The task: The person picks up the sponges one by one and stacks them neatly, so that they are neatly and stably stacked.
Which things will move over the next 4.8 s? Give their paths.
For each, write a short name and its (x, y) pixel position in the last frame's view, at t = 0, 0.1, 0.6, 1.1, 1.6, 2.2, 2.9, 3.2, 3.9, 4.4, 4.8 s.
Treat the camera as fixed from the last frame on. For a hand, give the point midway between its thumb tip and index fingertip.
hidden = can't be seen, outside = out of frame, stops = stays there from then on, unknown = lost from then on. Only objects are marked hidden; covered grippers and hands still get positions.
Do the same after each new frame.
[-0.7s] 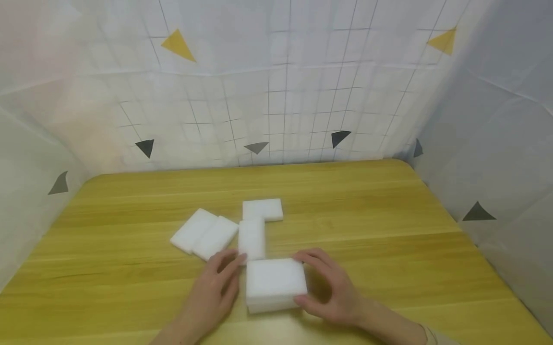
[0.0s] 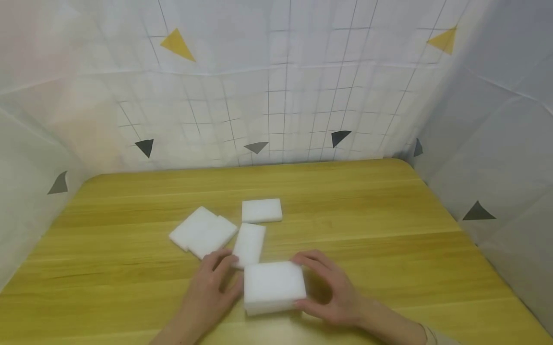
white rectangular sponge: (249, 245) (248, 246) (243, 248) (240, 247) (242, 243) (244, 238) (263, 251) (272, 260) (278, 263) stops
left hand: (246, 270) (246, 271) (243, 270) (240, 267) (235, 261) (231, 255) (242, 263) (248, 267) (255, 270) stops
right hand: (300, 282) (300, 282) (300, 281) (301, 278) (302, 278) (302, 274) (302, 270) (302, 269) (303, 269) (305, 268) (308, 264)

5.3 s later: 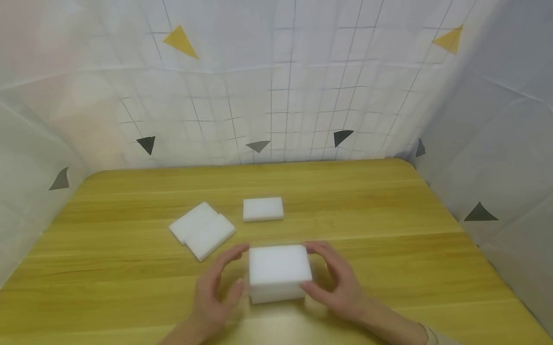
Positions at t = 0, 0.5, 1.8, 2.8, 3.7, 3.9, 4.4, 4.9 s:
white rectangular sponge: (263, 209) (263, 209) (263, 209) (264, 218) (256, 220) (259, 225) (269, 242) (277, 253)
left hand: (248, 263) (251, 239) (251, 209) (252, 222) (241, 228) (242, 234) (250, 251) (259, 257)

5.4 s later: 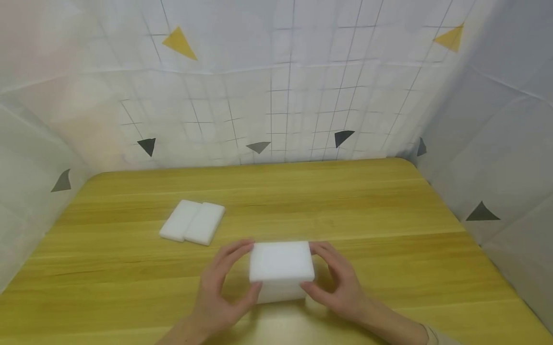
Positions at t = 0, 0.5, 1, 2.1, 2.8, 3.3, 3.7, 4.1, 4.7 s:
left hand: (261, 263) (262, 264) (261, 266) (231, 239) (201, 229) (202, 230) (206, 233) stops

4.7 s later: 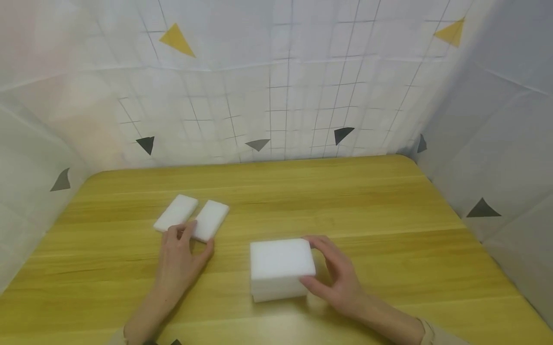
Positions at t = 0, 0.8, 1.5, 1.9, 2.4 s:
white rectangular sponge: (210, 220) (220, 222) (240, 224) (246, 222) (247, 219)
left hand: (209, 232) (215, 233) (230, 235) stops

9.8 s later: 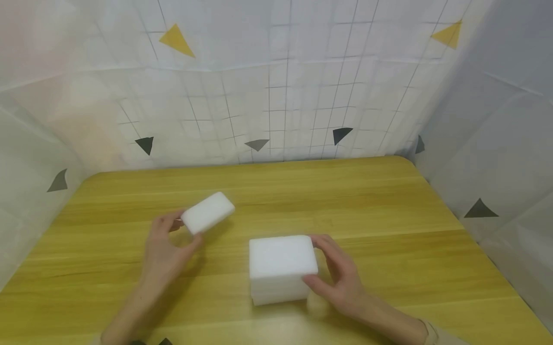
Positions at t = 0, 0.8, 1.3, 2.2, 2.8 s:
white rectangular sponge: (207, 214) (228, 215) (237, 216) (264, 235) hidden
left hand: (199, 225) (214, 226) (222, 227) (244, 245) unknown

